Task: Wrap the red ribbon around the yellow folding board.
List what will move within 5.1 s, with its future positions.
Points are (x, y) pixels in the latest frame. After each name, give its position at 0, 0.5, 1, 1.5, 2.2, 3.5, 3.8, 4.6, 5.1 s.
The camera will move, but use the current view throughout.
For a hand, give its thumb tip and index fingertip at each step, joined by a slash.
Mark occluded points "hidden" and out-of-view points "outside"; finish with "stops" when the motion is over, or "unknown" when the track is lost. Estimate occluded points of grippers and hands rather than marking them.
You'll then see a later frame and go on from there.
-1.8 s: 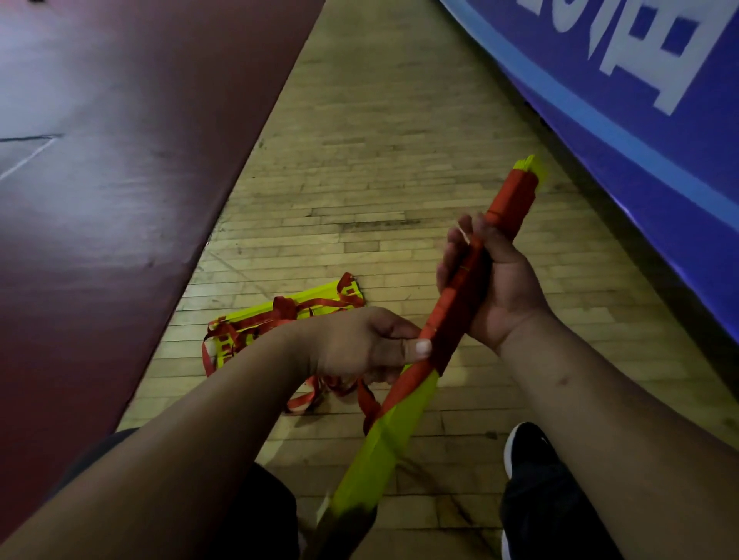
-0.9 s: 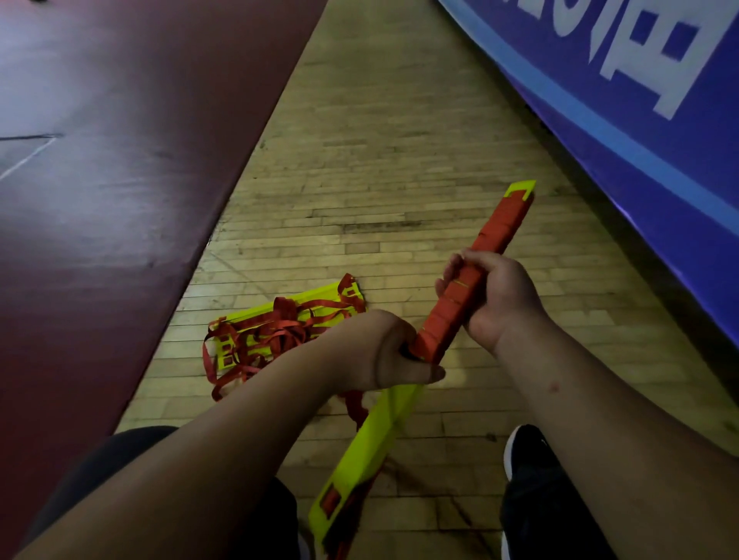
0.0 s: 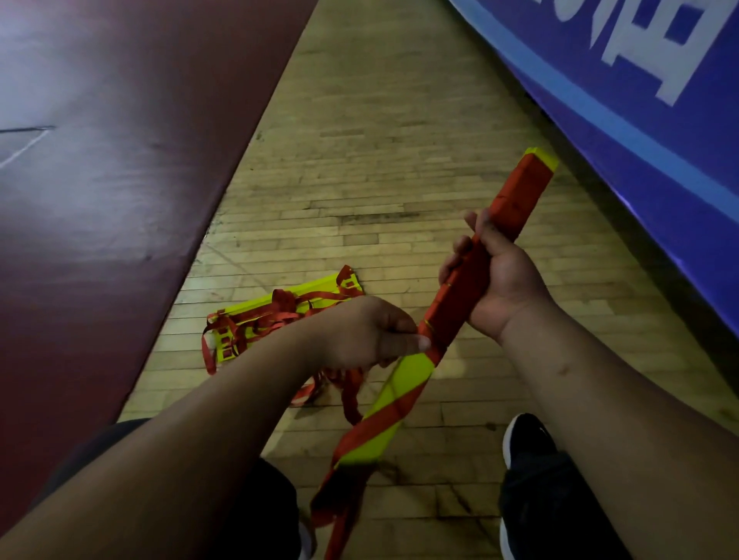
red ribbon: (351, 395) (369, 387) (345, 394) (357, 407) (368, 393) (358, 396) (337, 396) (348, 470) (371, 411)
left hand: (427, 340)/(407, 359) (429, 330)/(398, 351) (431, 360)/(398, 353) (437, 366)/(413, 373) (416, 354)/(396, 359) (409, 353)/(406, 360) (401, 343)/(399, 351) (425, 353)/(389, 345) (437, 329)/(444, 354)
right hand: (474, 212)/(461, 219) (468, 217)/(457, 230) (459, 237)/(452, 237) (467, 211)/(442, 217) (450, 223)/(445, 235) (453, 225)/(448, 240) (449, 245)/(449, 246) (446, 263)/(452, 254) (482, 210)/(438, 212)

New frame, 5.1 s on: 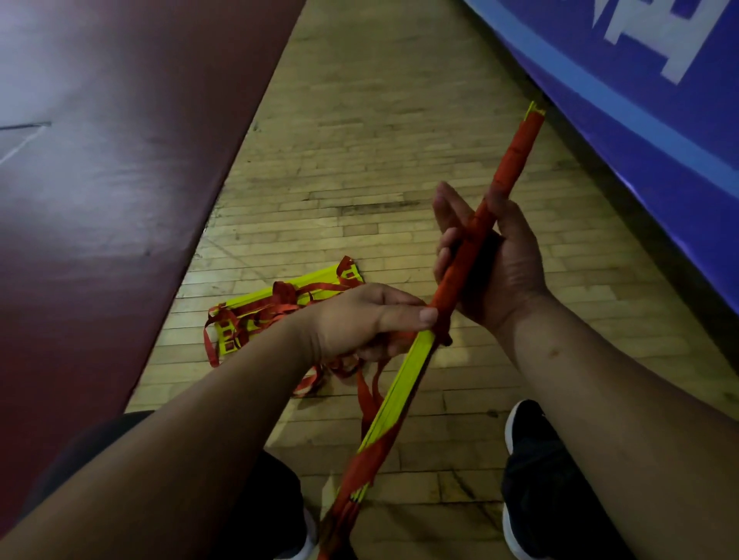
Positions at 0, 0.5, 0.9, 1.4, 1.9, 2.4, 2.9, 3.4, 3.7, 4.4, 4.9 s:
yellow folding board wrapped in red ribbon: (446, 303) (447, 308) (442, 309) (440, 307) (456, 293) (450, 281) (454, 293) (464, 279) (459, 284) (444, 287) (460, 291)
red ribbon: (368, 398) (353, 386) (349, 401) (375, 390) (355, 383) (347, 390) (370, 398) (359, 394) (349, 398) (355, 394) (375, 405)
left hand: (434, 315)/(442, 340) (422, 330)/(411, 355) (442, 360)/(398, 348) (432, 317)/(434, 342) (424, 321)/(410, 346) (436, 354)/(392, 342) (433, 352)/(440, 361) (431, 353)/(424, 364) (416, 343)/(408, 355) (436, 352)/(410, 353) (442, 338)/(436, 359)
right hand: (479, 192)/(435, 196) (443, 213)/(437, 218) (451, 230)/(453, 231) (480, 187)/(434, 190) (464, 199)/(456, 206) (460, 214)/(458, 216) (494, 183)/(440, 193) (470, 194)/(450, 204) (455, 214)/(455, 220) (459, 223)/(450, 226) (500, 178)/(457, 176)

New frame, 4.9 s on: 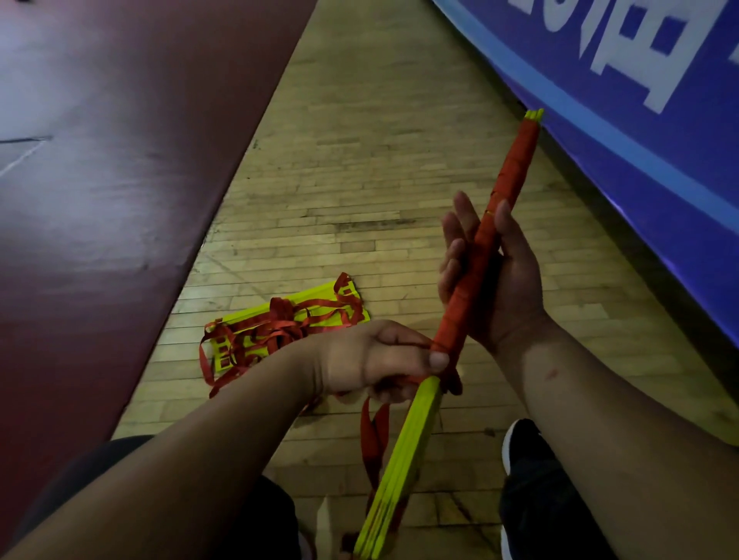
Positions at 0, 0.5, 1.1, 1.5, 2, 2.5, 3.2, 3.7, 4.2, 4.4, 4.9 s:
yellow folding board wrapped in red ribbon: (457, 314) (460, 318) (454, 306) (453, 307) (465, 301) (469, 300) (456, 298) (447, 302) (456, 303) (453, 299) (444, 301)
red ribbon: (374, 427) (359, 414) (354, 413) (363, 411) (375, 421) (371, 416) (352, 419) (369, 417) (364, 412) (352, 412) (352, 417)
left hand: (440, 361)/(434, 380) (434, 358)/(405, 388) (438, 372)/(406, 377) (440, 366)/(418, 375) (441, 357)/(442, 379) (443, 372)/(427, 382) (434, 380)/(403, 382) (438, 362)/(423, 375) (433, 361)/(414, 379) (422, 367)/(408, 378) (432, 383)/(397, 373)
right hand: (494, 207)/(453, 204) (464, 229)/(452, 237) (457, 244)/(455, 245) (470, 227)/(448, 234) (489, 212)/(464, 203) (478, 213)/(459, 210) (457, 245)/(452, 251) (467, 223)/(423, 233) (452, 233)/(439, 237) (440, 245)/(438, 247) (441, 257)/(442, 254)

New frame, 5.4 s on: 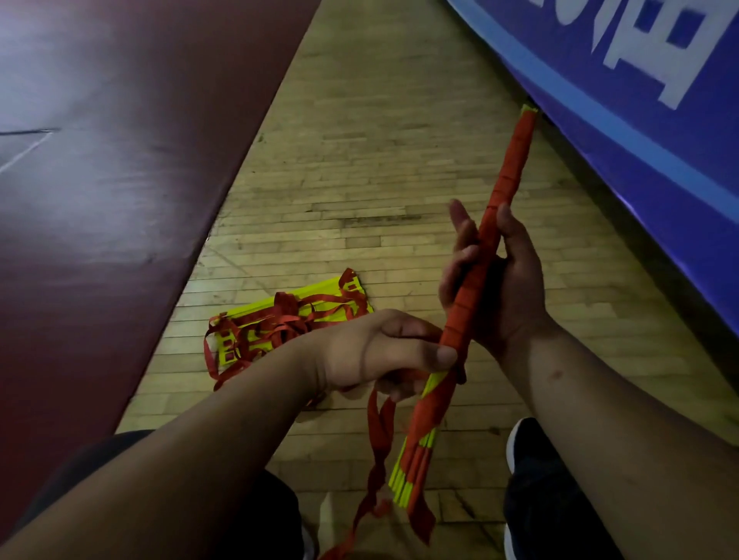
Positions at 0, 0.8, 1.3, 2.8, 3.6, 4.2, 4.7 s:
yellow folding board wrapped in red ribbon: (468, 300) (463, 289) (462, 285) (461, 280) (471, 278) (458, 279) (469, 270)
red ribbon: (380, 425) (348, 410) (356, 417) (352, 418) (381, 435) (344, 416) (344, 417)
left hand: (447, 353)/(454, 374) (412, 364)/(401, 372) (436, 378)/(398, 359) (425, 374)/(395, 371) (450, 382)/(427, 390) (411, 363)/(395, 383) (417, 364)/(386, 358)
right hand: (492, 211)/(447, 210) (451, 242)/(447, 245) (458, 244)/(454, 246) (443, 242)/(445, 246) (483, 211)/(441, 211) (448, 234)/(435, 246) (451, 245)/(449, 246)

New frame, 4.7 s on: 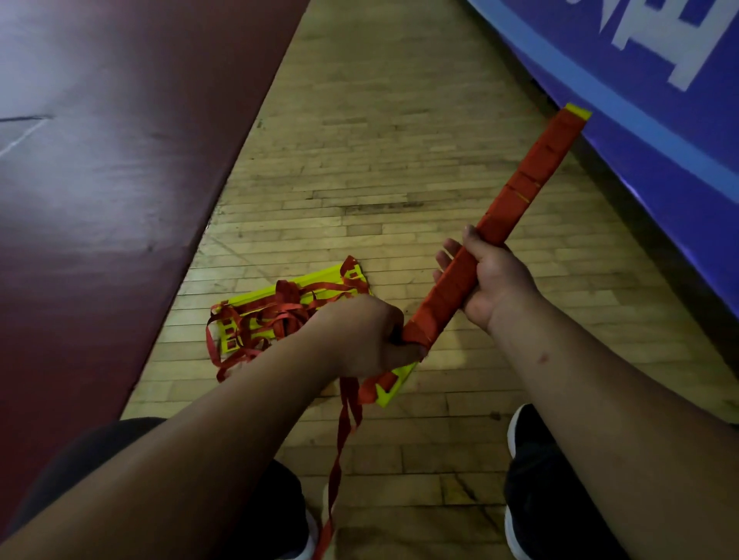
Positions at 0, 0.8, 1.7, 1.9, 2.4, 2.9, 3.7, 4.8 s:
yellow folding board wrapped in red ribbon: (476, 254) (482, 260) (491, 245) (494, 243) (510, 236) (499, 244) (482, 245) (495, 227)
red ribbon: (349, 402) (381, 421) (363, 404) (374, 411) (378, 400) (384, 410) (360, 399) (371, 429)
left hand: (422, 349)/(391, 343) (445, 359)/(443, 376) (418, 342)/(407, 355) (452, 373)/(414, 349) (453, 329)/(444, 343) (453, 342)/(437, 368) (407, 335)/(397, 353) (436, 361)/(443, 374)
right hand: (457, 229)/(454, 230) (502, 191)/(460, 185) (469, 217)/(467, 218) (473, 215)/(472, 217) (530, 178)/(479, 180) (509, 183)/(481, 189) (463, 226)/(457, 227) (506, 185)/(469, 179)

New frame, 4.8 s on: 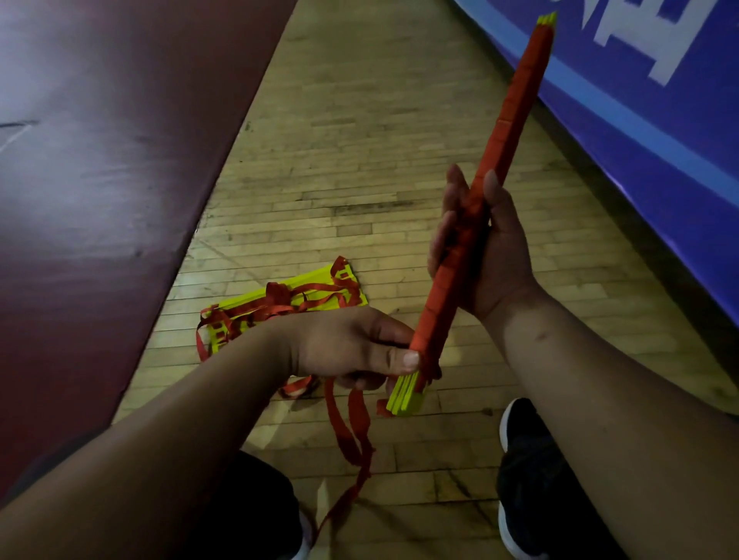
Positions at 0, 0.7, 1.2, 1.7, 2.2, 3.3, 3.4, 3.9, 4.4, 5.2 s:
yellow folding board wrapped in red ribbon: (473, 222) (458, 247) (462, 241) (466, 231) (470, 235) (478, 218) (475, 219) (467, 220) (462, 214) (465, 211)
red ribbon: (354, 427) (369, 419) (354, 411) (360, 413) (363, 429) (360, 410) (354, 406) (353, 413) (355, 418) (362, 413)
left hand: (418, 357)/(426, 371) (431, 354)/(427, 374) (426, 353)/(413, 377) (421, 356)/(397, 362) (432, 367)/(389, 361) (422, 340)/(402, 371) (415, 342)/(400, 371) (414, 364)/(389, 372) (425, 374)/(388, 365) (427, 370)/(409, 384)
right hand: (483, 179)/(448, 175) (455, 195)/(432, 199) (442, 205)/(431, 215) (453, 200)/(441, 219) (462, 207)/(451, 223) (468, 184)/(452, 191) (460, 189)/(447, 197) (438, 203)/(432, 211) (434, 209)/(435, 207) (463, 187)/(445, 197)

